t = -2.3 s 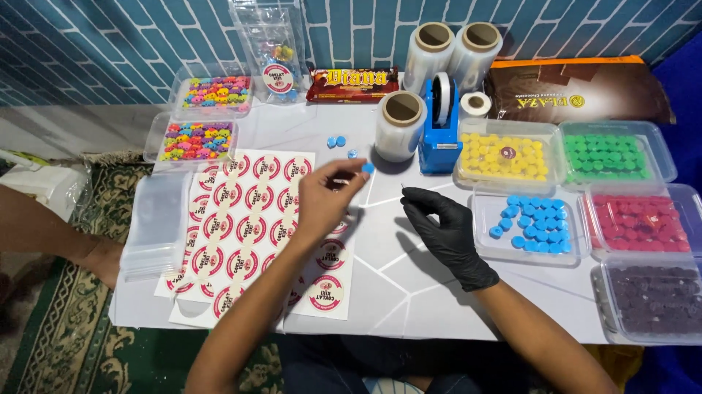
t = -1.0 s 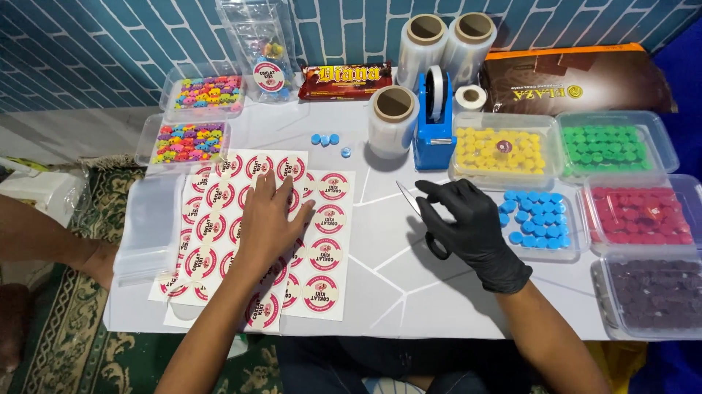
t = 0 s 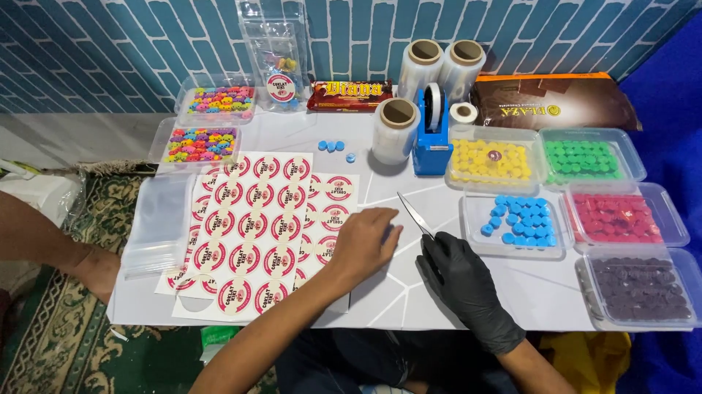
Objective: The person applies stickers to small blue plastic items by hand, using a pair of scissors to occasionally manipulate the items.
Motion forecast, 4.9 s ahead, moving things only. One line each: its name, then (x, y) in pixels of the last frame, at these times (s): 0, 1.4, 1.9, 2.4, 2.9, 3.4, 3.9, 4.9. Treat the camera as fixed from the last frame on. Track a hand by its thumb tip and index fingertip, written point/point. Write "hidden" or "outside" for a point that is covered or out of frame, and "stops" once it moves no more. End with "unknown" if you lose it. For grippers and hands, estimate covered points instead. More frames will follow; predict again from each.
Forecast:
roll of clear plastic wrap: (395, 131) (395, 131) (391, 131) (394, 143) (392, 141) (393, 141) (386, 144) (386, 145)
left hand: (399, 230)/(397, 213) (370, 118)/(375, 117) (359, 126)/(363, 129) (354, 145)/(359, 146) (363, 157)/(352, 140) (360, 161)/(360, 157) (356, 163)/(356, 162) (359, 163)/(348, 158)
right hand: (424, 259)/(424, 239) (413, 186)/(414, 165) (379, 141)/(386, 84) (377, 150)/(395, 97) (376, 149)/(393, 96) (384, 150)/(374, 107) (366, 142)/(365, 141) (369, 136)/(368, 138)

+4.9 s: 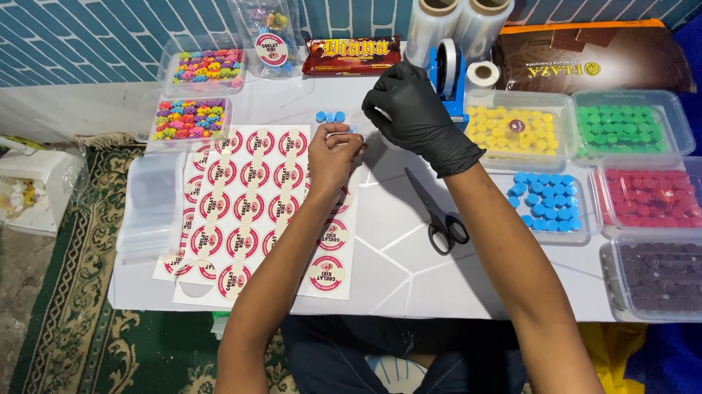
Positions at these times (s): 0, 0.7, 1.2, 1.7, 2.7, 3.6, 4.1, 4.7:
black-handled scissors: (434, 212) (434, 212) (434, 212) (434, 212) (429, 212) (410, 203) (395, 193) (396, 187)
roll of clear plastic wrap: (391, 116) (388, 115) (387, 116) (400, 118) (406, 114) stops
left hand: (361, 138)/(348, 132) (363, 137)/(353, 109) (360, 135)/(359, 124) (357, 134)/(360, 129) (344, 126)/(347, 120) stops
right hand: (371, 106)/(370, 109) (363, 108)/(362, 107) (362, 107)/(363, 108) (394, 119)/(383, 84) (425, 216)/(446, 202) (421, 227)/(417, 231) (397, 202)/(404, 219) (395, 193)/(404, 216)

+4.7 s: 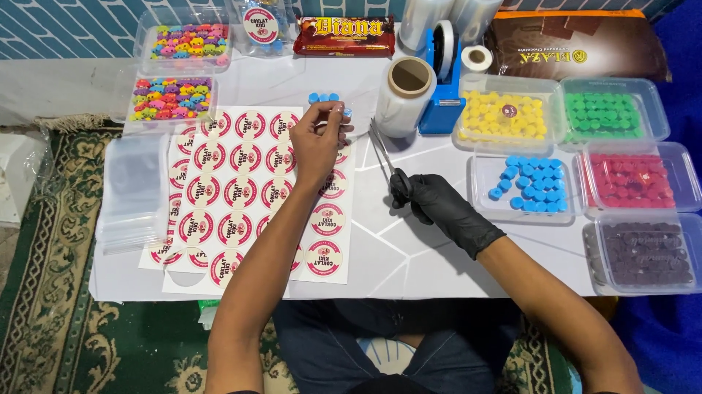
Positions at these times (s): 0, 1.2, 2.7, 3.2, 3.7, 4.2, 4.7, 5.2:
right hand: (393, 177)/(401, 200) (400, 176)/(399, 201) (392, 172)/(395, 190) (391, 182)/(395, 200) (392, 175)/(394, 190) (388, 183)/(393, 196) (389, 172)/(391, 187) (384, 172)/(385, 185)

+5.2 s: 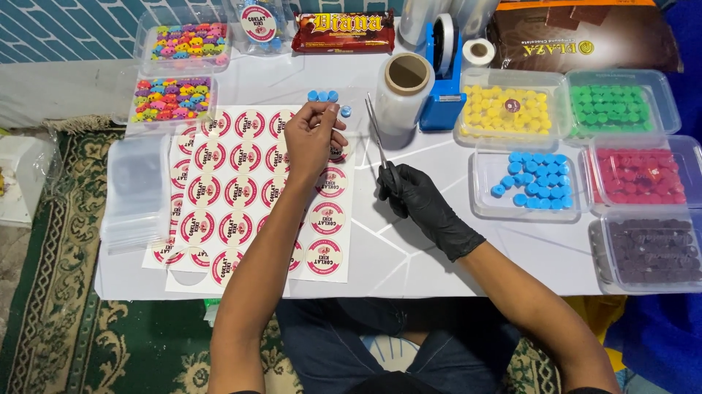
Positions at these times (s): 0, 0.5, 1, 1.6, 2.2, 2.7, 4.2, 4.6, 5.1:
black-handled scissors: (384, 160) (382, 160) (385, 156) (390, 157) (419, 185) (423, 177) (434, 194) stops
piece of clear plastic wrap: hidden hidden hidden (346, 117) (337, 115) (336, 119) (359, 134) (382, 156) (385, 149)
left hand: (333, 106)/(337, 108) (334, 107)/(338, 108) (334, 108)/(338, 108) (329, 105)/(332, 108) (317, 105)/(324, 106) (317, 105)/(322, 107) (353, 134)/(358, 134) (370, 149)/(375, 150) (370, 146)/(364, 116)
right hand: (384, 170)/(385, 184) (379, 168)/(382, 183) (379, 163)/(382, 177) (384, 165)/(390, 182) (413, 209)/(445, 192) (414, 204)/(444, 188) (379, 120)/(386, 102) (393, 147)/(394, 145) (405, 132)/(402, 133)

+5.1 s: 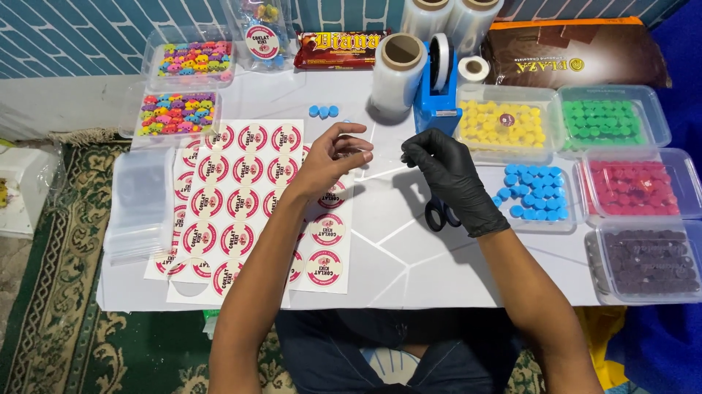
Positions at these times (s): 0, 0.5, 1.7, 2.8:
piece of clear plastic wrap: (386, 162) (398, 153) (374, 159) (374, 166)
left hand: (372, 158)/(366, 130) (372, 159)/(369, 138) (363, 141)/(364, 140) (369, 155)/(372, 153)
right hand: (405, 146)/(403, 146) (425, 132)/(423, 132) (384, 182)/(406, 126) (381, 185)/(379, 165)

